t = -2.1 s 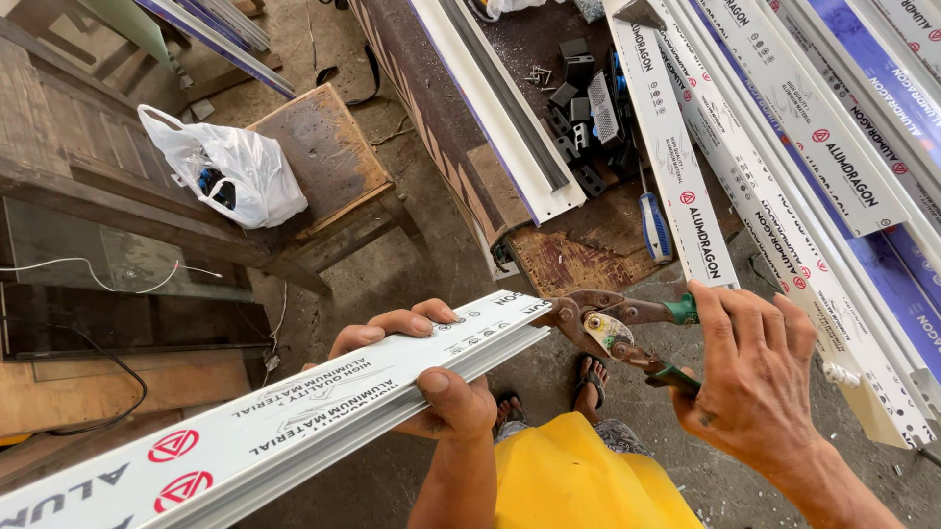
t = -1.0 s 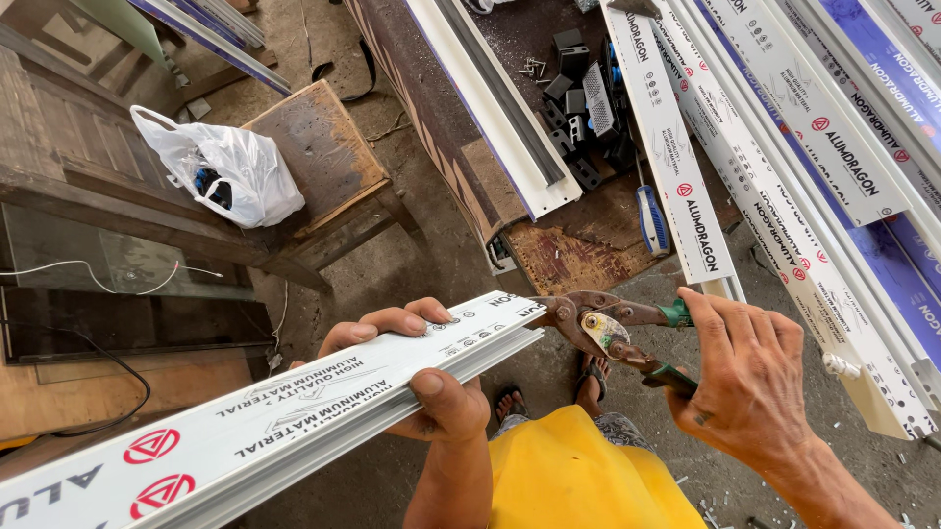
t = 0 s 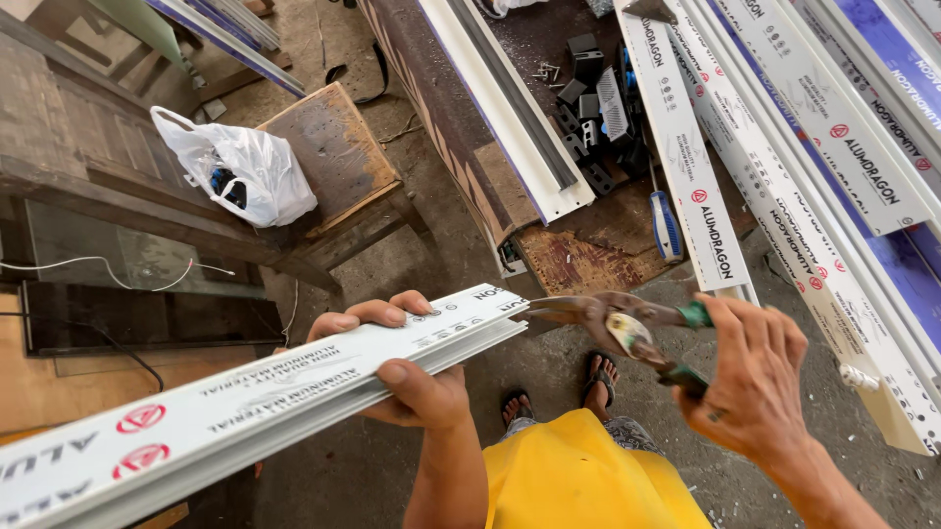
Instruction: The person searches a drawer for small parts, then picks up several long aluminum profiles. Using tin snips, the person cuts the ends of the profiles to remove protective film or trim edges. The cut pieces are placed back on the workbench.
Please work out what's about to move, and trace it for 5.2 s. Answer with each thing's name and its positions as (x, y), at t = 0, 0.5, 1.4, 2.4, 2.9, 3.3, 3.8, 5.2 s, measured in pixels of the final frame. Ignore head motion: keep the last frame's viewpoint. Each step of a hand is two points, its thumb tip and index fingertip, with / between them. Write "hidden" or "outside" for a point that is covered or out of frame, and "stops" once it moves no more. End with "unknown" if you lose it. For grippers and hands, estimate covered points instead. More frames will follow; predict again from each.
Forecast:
green-handled tin snips: (629, 332) (659, 307) (715, 240) (683, 345) (679, 340) (659, 324) (643, 312) (643, 303)
white film-covered aluminum profile: (272, 397) (336, 181) (468, 338) (299, 378) (299, 403) (300, 416) (304, 418) (300, 411)
left hand: (388, 356)/(272, 365) (445, 343)/(397, 292) (496, 375)/(498, 354) (467, 339)/(391, 305) (473, 348)/(389, 320) (489, 344)/(392, 328) (480, 344)/(393, 327) (474, 335)/(385, 321)
right hand: (687, 381)/(705, 302) (632, 376)/(638, 332) (608, 262)/(631, 248) (740, 406)/(774, 320) (729, 401)/(776, 308) (726, 378)/(765, 282) (727, 351)/(750, 260) (716, 338)/(744, 252)

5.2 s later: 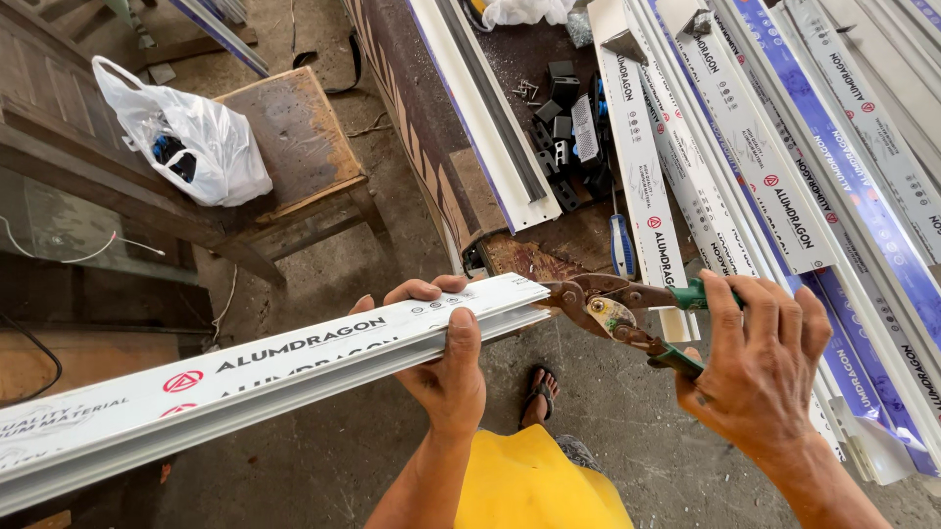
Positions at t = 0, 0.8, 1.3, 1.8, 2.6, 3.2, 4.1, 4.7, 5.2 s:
green-handled tin snips: (615, 314) (620, 314) (617, 313) (611, 306) (619, 312) (730, 456) (722, 460) (699, 436) (730, 412)
white film-covered aluminum profile: (272, 373) (274, 378) (275, 381) (275, 387) (290, 366) (471, 163) (749, 182) stops
white film-covered aluminum profile: (641, 176) (641, 176) (641, 176) (641, 176) (641, 176) (641, 176) (641, 183) (634, 155) (431, 249)
left hand: (461, 318)/(371, 294) (460, 317)/(354, 298) (466, 319)/(359, 297) (466, 317)/(358, 303) (469, 306)/(367, 284) (619, 321)/(576, 266) (676, 254)/(615, 208) (650, 225)/(635, 215) (568, 304)/(505, 253)
right hand: (675, 355)/(712, 276) (683, 361)/(720, 281) (677, 350)/(714, 278) (678, 335)/(711, 278) (682, 346)/(712, 285) (683, 491)/(704, 464) (680, 486)/(693, 463) (667, 480)/(701, 438) (766, 491)/(834, 419)

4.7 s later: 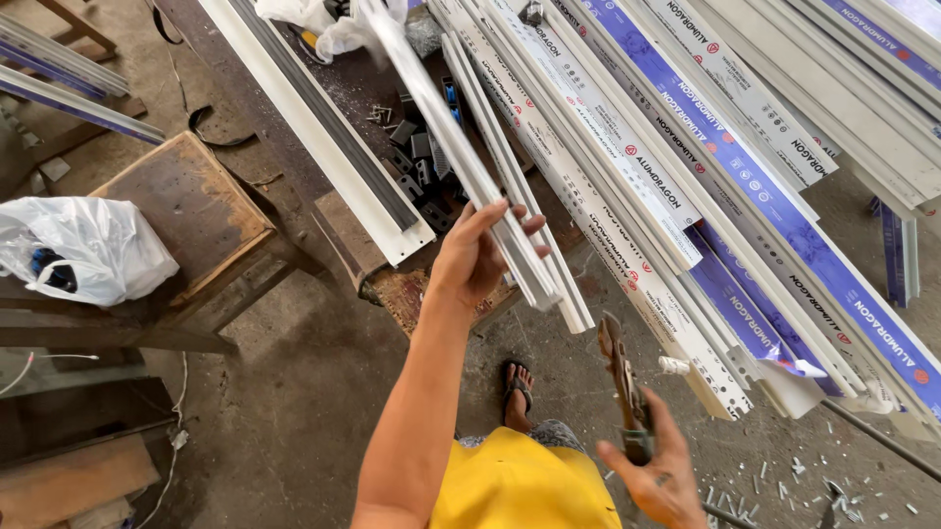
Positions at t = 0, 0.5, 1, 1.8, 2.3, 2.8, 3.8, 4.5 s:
green-handled tin snips: (626, 394) (629, 371) (593, 348) (562, 314) (556, 296) (546, 283) (556, 294) (533, 287)
white film-covered aluminum profile: (453, 147) (164, 340) (112, 438) (91, 500) outside outside (64, 517) outside
left hand: (504, 208)/(499, 198) (392, 329)/(322, 293) (377, 367)/(290, 328) (367, 376)/(272, 353) (366, 388)/(242, 389) (363, 375)/(238, 381) (343, 372)/(191, 393) (346, 373)/(172, 429)
right hand: (603, 447)/(632, 394) (676, 440)/(717, 355) (655, 406)/(694, 318) (628, 331)/(652, 261) (645, 286)/(646, 250) (609, 292)/(618, 233) (628, 327)/(644, 243) (624, 308)/(622, 231)

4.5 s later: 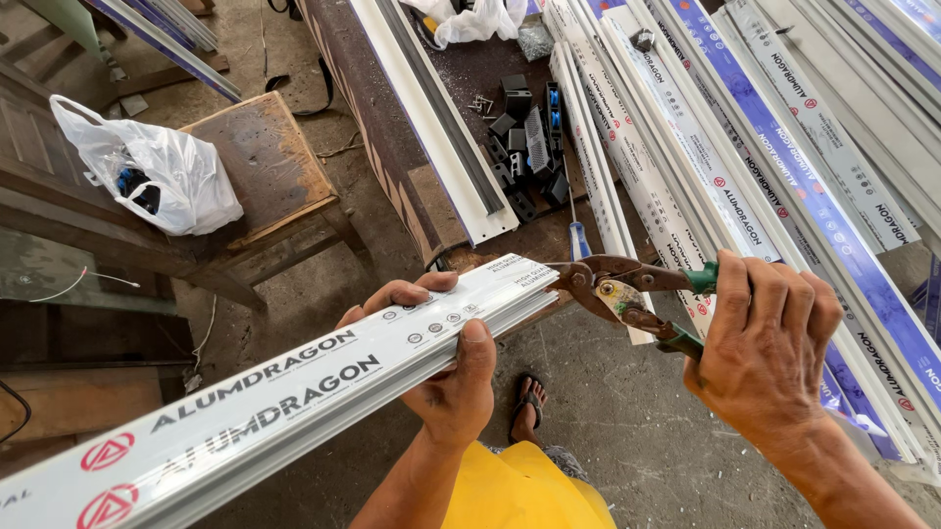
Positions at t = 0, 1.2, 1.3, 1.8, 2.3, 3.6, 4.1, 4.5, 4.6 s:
green-handled tin snips: (620, 295) (682, 332) (672, 346) (674, 344) (690, 262) (636, 345) (621, 334) (609, 322) (606, 320)
white film-covered aluminum profile: (287, 391) (251, 334) (248, 332) (389, 206) (353, 331) (273, 321) (275, 380) (324, 382) (331, 383)
left hand: (473, 325)/(329, 336) (441, 318)/(344, 272) (438, 342)/(349, 278) (371, 331)/(358, 283) (330, 347)/(365, 282) (484, 317)/(380, 282) (488, 325)/(362, 308) (486, 327)/(360, 322) (488, 329)/(362, 325)
right hand: (706, 332)/(730, 257) (675, 395)/(707, 329) (654, 408)/(681, 342) (616, 396)/(624, 352) (619, 321)/(638, 276) (687, 408)/(748, 319) (685, 399)/(741, 301) (698, 337)/(716, 287) (698, 329)/(712, 288)

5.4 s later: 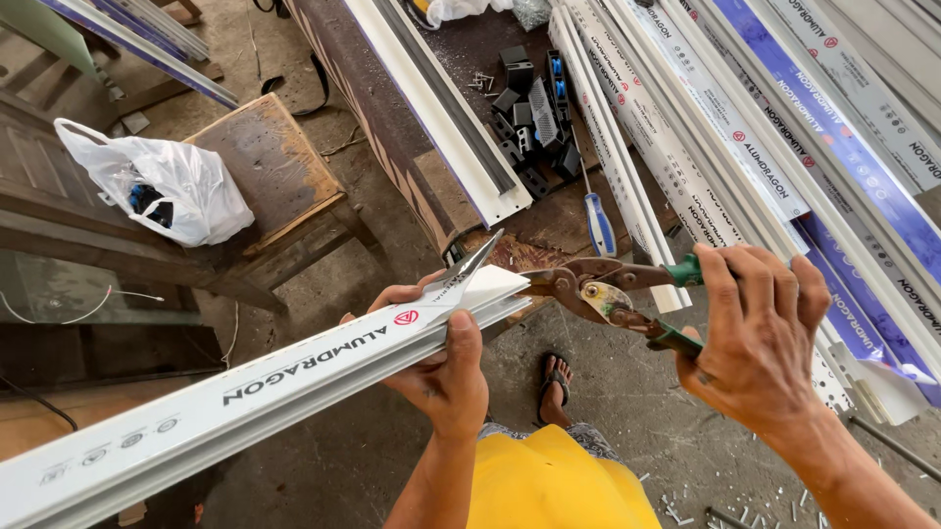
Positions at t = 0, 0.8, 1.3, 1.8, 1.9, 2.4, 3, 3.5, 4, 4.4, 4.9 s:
green-handled tin snips: (606, 298) (598, 293) (590, 289) (595, 282) (593, 281) (658, 297) (726, 419) (737, 425) (721, 416) (706, 419) (681, 386)
white film-covered aluminum profile: (272, 394) (263, 399) (253, 406) (269, 430) (271, 432) (259, 371) (379, 117) (590, 136) stops
white film-covered aluminum profile: (612, 151) (612, 151) (612, 151) (612, 151) (612, 151) (612, 151) (612, 151) (612, 151) (621, 165) (611, 176) (559, 203)
left hand: (458, 322)/(337, 321) (452, 327)/(330, 329) (453, 328)/(338, 327) (468, 329)/(348, 340) (469, 325)/(350, 336) (463, 315)/(350, 301) (589, 260)/(514, 220) (676, 230)/(616, 217) (625, 272)/(578, 225) (590, 257)/(555, 226) (544, 261)/(546, 233)
right hand: (679, 328)/(705, 252) (671, 317)/(691, 238) (671, 298)/(681, 230) (684, 267)/(684, 247) (670, 264)/(679, 248) (707, 322)/(746, 265) (687, 463)/(731, 409) (692, 462)/(733, 425) (682, 452)/(707, 409) (668, 447)/(686, 411) (650, 422)/(653, 394)

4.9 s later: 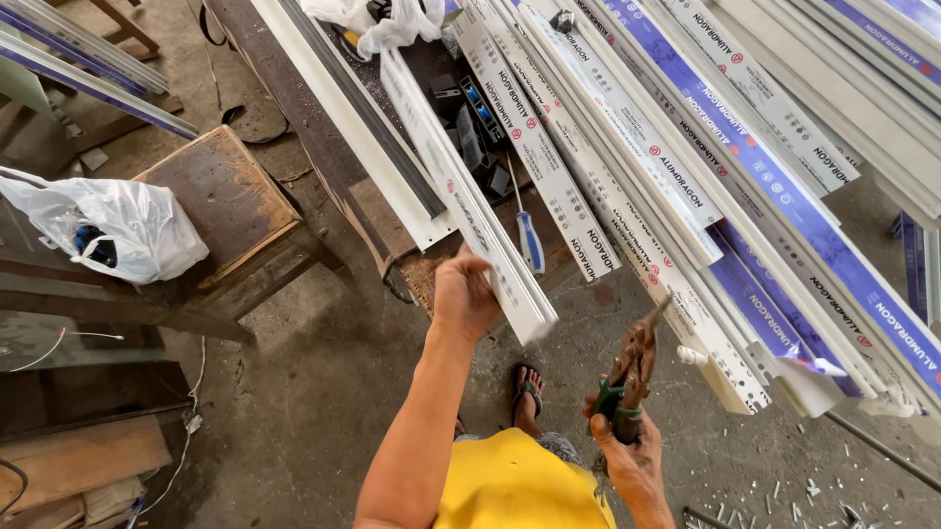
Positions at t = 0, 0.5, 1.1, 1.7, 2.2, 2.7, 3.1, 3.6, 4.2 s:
green-handled tin snips: (629, 382) (611, 400) (576, 373) (548, 336) (540, 302) (526, 315) (538, 320) (521, 320) (521, 306)
white film-covered aluminum profile: (463, 198) (292, 196) outside outside outside outside outside outside outside
left hand: (486, 259)/(493, 232) (417, 261)/(402, 218) (334, 354)/(237, 306) (314, 378)/(194, 347) (314, 377)/(175, 377) (294, 387)/(148, 388) (265, 391)/(122, 383) (285, 387)/(134, 401) (295, 387)/(117, 416)
right hand: (597, 418)/(604, 391) (639, 463)/(681, 394) (634, 438)/(681, 346) (618, 387)/(640, 293) (611, 313)/(615, 260) (591, 339)/(591, 264) (602, 363)/(613, 274) (593, 360)/(608, 269) (600, 306)/(599, 273)

